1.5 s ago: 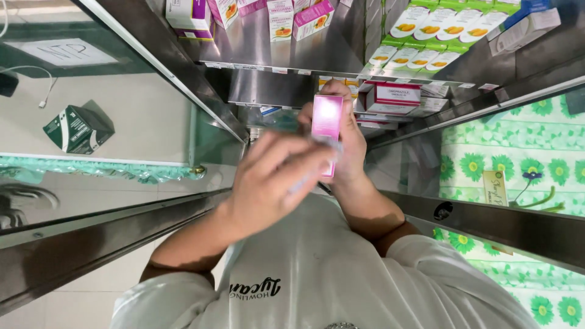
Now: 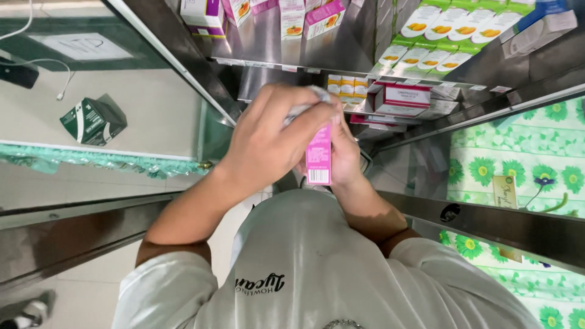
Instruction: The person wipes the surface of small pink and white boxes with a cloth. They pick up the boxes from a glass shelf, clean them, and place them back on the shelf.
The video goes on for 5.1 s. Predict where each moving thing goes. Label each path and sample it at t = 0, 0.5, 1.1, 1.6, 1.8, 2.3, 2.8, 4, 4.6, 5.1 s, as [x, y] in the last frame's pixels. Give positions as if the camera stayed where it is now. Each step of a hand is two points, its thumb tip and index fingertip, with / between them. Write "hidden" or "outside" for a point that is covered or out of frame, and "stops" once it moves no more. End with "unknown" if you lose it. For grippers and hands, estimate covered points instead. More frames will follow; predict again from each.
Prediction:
grey-blue patterned cloth: [309, 102] [310, 160] [331, 157] [317, 154] [310, 130] [307, 123] hidden outside outside [254, 9]
pink and white medicine box: [319, 148] [342, 138] [337, 129] [348, 134] [328, 141] [326, 134] [410, 1] outside outside hidden
left hand: [324, 124]/[331, 111] [322, 175]/[332, 170] [335, 171]/[347, 167] [330, 169]/[338, 158] [334, 152]/[342, 139] [341, 148]/[343, 132] outside outside outside outside
right hand: [335, 117]/[317, 104] [370, 121]/[319, 118] [360, 109]/[316, 93] [371, 114]/[328, 96] [348, 116]/[308, 105] [343, 116]/[307, 111] [422, 10]/outside outside outside outside

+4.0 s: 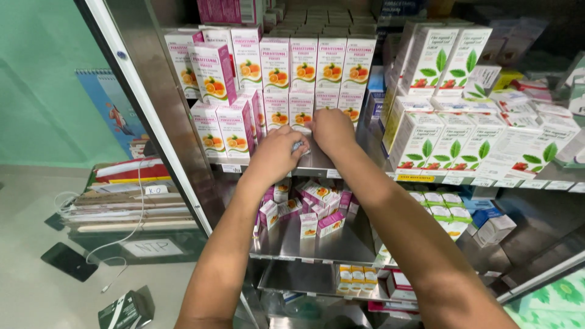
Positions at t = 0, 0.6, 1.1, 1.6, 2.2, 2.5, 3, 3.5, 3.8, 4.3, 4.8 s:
grey-blue patterned cloth: [297, 146] [293, 160] [276, 236] [282, 211] hidden hidden hidden [300, 225] [298, 223] [289, 287] [319, 322]
pink and white medicine box: [326, 103] [330, 122] hidden hidden hidden hidden hidden hidden hidden hidden hidden
pink and white medicine box: [308, 226] [308, 226] [308, 226] [308, 226] [303, 190] [304, 193] [302, 202] [300, 206] [296, 207] [290, 254] [340, 295]
pink and white medicine box: [331, 224] [331, 224] [331, 224] [307, 190] [315, 196] [316, 199] [314, 211] [316, 213] [315, 211] [326, 222] [326, 222]
pink and white medicine box: [320, 194] [320, 194] [320, 194] [320, 194] [305, 168] [307, 173] [305, 183] [307, 185] [315, 199] stops
left hand: [305, 149]/[305, 146] [301, 157]/[303, 153] [282, 228]/[283, 227] [296, 213]/[281, 197] [315, 216]/[300, 185] [319, 221]/[303, 192] [320, 229]/[305, 199] [314, 231]/[301, 204] [313, 227]/[300, 208] [310, 280]/[291, 266] [321, 309]/[311, 289]
right hand: [308, 122]/[316, 126] [307, 138]/[320, 147] [327, 219]/[327, 223] [304, 208]/[334, 188] [316, 192]/[330, 177] [317, 195]/[329, 181] [319, 202]/[329, 189] [324, 199]/[328, 189] [330, 197]/[330, 186] [338, 239]/[336, 231] [340, 314]/[339, 304]

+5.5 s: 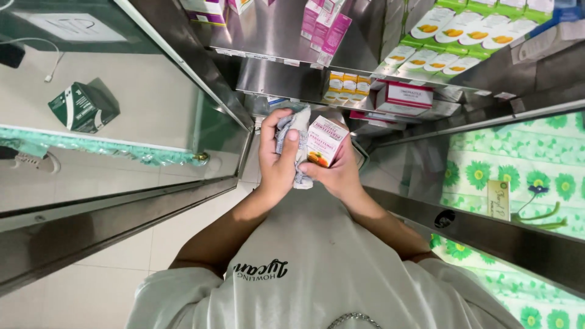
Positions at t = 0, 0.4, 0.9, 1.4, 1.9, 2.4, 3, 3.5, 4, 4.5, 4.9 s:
grey-blue patterned cloth: [295, 142] [336, 157] [320, 152] [311, 145] [306, 141] [306, 136] [322, 158] [333, 159] [327, 168] [332, 161] [324, 166]
pink and white medicine box: [324, 142] [335, 130] [327, 132] [329, 144] [322, 146] [324, 143] [329, 143] [334, 129] [331, 130] stops
left hand: [292, 133]/[286, 113] [325, 162]/[339, 159] [312, 158]/[326, 153] [319, 151]/[334, 148] [310, 141]/[319, 130] [315, 136]/[326, 126] [327, 151]/[340, 142] [335, 155]/[350, 146] [329, 158]/[343, 150] [324, 161]/[339, 153] [328, 159]/[342, 149]
right hand: [301, 170]/[330, 122] [362, 129]/[346, 97] [361, 126]/[330, 94] [364, 135]/[337, 106] [357, 137]/[327, 109] [360, 134]/[322, 106] [361, 134]/[334, 110] [368, 126]/[339, 102] [365, 124]/[337, 99] [367, 128]/[330, 101] [365, 125]/[331, 99]

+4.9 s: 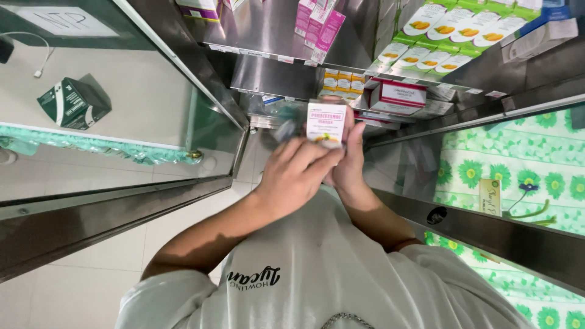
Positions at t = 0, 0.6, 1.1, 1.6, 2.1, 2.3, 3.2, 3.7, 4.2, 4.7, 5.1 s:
grey-blue patterned cloth: [322, 167] [311, 173] [335, 153] [325, 137] [330, 168] [320, 160] [324, 162] [302, 144] [262, 149] [246, 154] [243, 156]
pink and white medicine box: [325, 128] [342, 135] [343, 148] [340, 147] [327, 144] [329, 144] [317, 132] [314, 140] [282, 148] [274, 152] [277, 143]
left hand: [326, 159]/[340, 150] [316, 168]/[327, 163] [335, 155]/[347, 151] [329, 140]/[338, 134] [331, 165]/[344, 158] [324, 155]/[333, 148] [328, 151]/[334, 146] [308, 139]/[314, 133] [267, 143]/[270, 137] [253, 148]/[254, 141] [253, 153]/[252, 145]
right hand: [363, 125]/[330, 98] [357, 143]/[342, 102] [319, 144]/[334, 123] [318, 143]/[332, 126] [309, 149]/[321, 126] [308, 141]/[319, 125] [297, 128]/[307, 115] [289, 133]/[295, 118] [261, 146]/[265, 130] [255, 162]/[260, 129] [273, 155]/[266, 135]

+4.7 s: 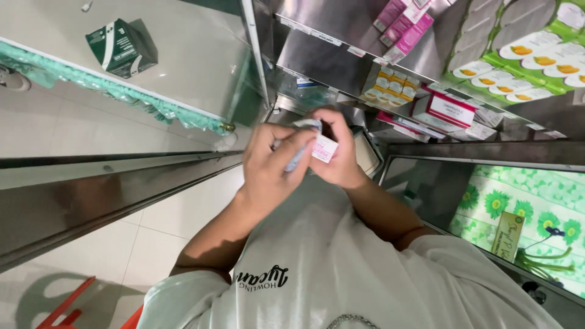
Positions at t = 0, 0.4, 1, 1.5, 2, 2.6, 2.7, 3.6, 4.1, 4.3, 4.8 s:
grey-blue patterned cloth: [300, 144] [297, 147] [325, 141] [354, 160] [383, 183] [413, 189] [415, 189] [384, 128] [323, 118] [335, 140] [302, 131]
pink and white medicine box: [322, 147] [327, 139] [334, 159] [361, 156] [387, 142] [408, 151] [410, 152] [379, 142] [332, 138] [330, 111] [313, 116]
left hand: [308, 140]/[313, 134] [308, 145]/[311, 138] [335, 145]/[343, 140] [359, 158]/[373, 155] [389, 176]/[400, 174] [418, 189]/[429, 188] [421, 189]/[432, 190] [393, 132]/[406, 127] [328, 125]/[335, 119] [332, 149]/[341, 145] [306, 132]/[316, 129]
right hand: [299, 153]/[313, 120] [321, 151]/[315, 127] [360, 121]/[340, 140] [393, 123]/[359, 131] [412, 124]/[377, 122] [431, 148]/[400, 121] [428, 146]/[397, 127] [404, 115]/[367, 105] [347, 101]/[311, 102] [351, 86]/[306, 83] [334, 85]/[285, 87]

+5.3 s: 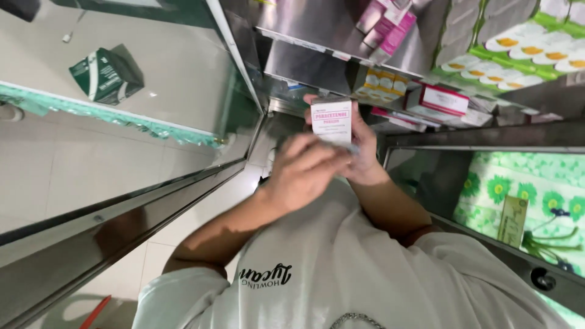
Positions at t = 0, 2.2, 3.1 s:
grey-blue patterned cloth: [338, 149] outside outside
left hand: [337, 158]/[349, 154] outside outside

